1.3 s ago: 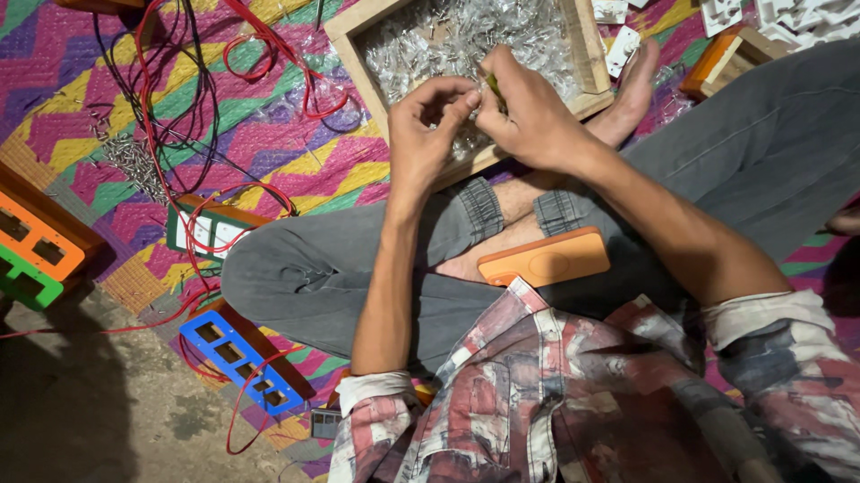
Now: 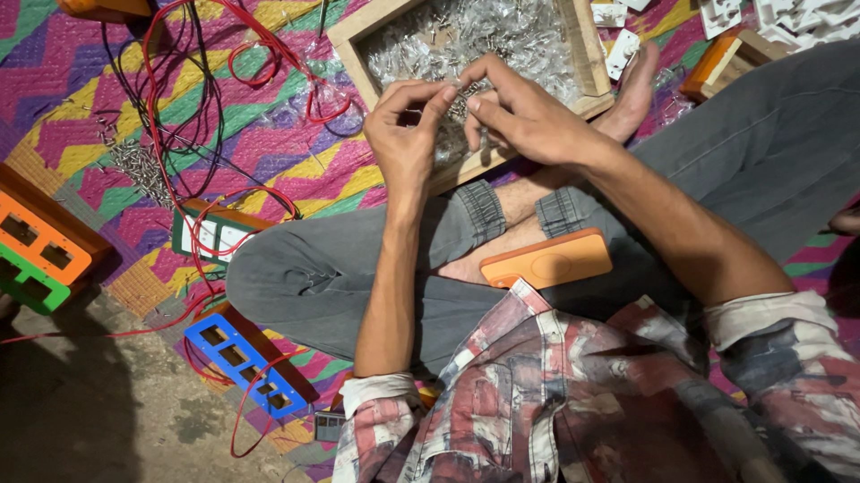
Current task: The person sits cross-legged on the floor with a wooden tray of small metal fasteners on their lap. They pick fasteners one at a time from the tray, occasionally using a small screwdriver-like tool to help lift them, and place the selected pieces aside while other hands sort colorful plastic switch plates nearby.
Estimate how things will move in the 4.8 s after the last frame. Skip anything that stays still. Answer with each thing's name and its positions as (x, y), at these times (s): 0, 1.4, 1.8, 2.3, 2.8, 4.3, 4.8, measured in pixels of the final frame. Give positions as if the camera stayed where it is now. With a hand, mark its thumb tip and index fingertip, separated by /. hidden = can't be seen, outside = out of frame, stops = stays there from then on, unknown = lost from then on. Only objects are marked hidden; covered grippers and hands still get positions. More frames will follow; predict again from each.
small clear plastic packet of screws: (462, 102) (463, 105) (467, 100) (463, 92) (461, 107) (454, 118) (465, 114)
small yellow-handled tool: hidden hidden hidden hidden hidden (619, 72) (518, 87)
right hand: (471, 107)/(464, 91) (471, 89)/(478, 88) (472, 87)/(478, 83) (478, 106)/(461, 71) (478, 101)/(470, 88) outside (477, 94)/(479, 83)

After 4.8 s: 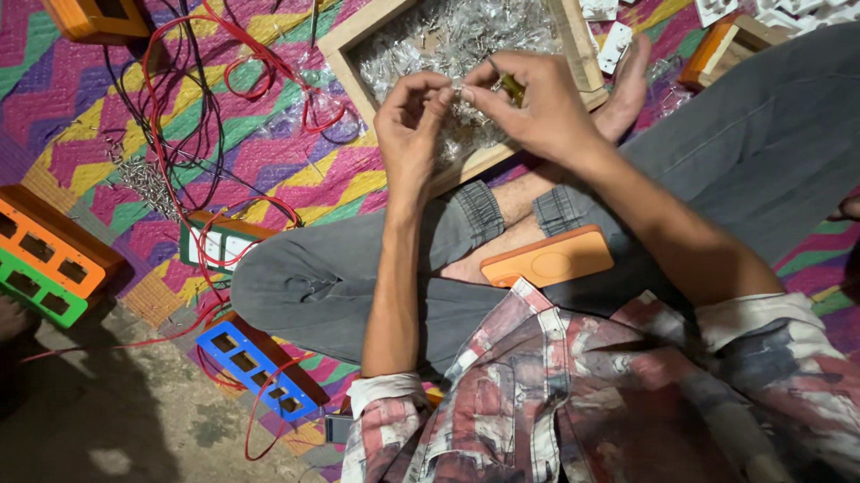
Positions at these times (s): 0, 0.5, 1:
small clear plastic packet of screws: (460, 115) (448, 133) (440, 136)
left hand: (452, 92)/(445, 82) (431, 111)/(435, 101) (428, 98)/(431, 86)
right hand: (470, 95)/(472, 84) (534, 31)/(544, 30) (553, 18)/(556, 29)

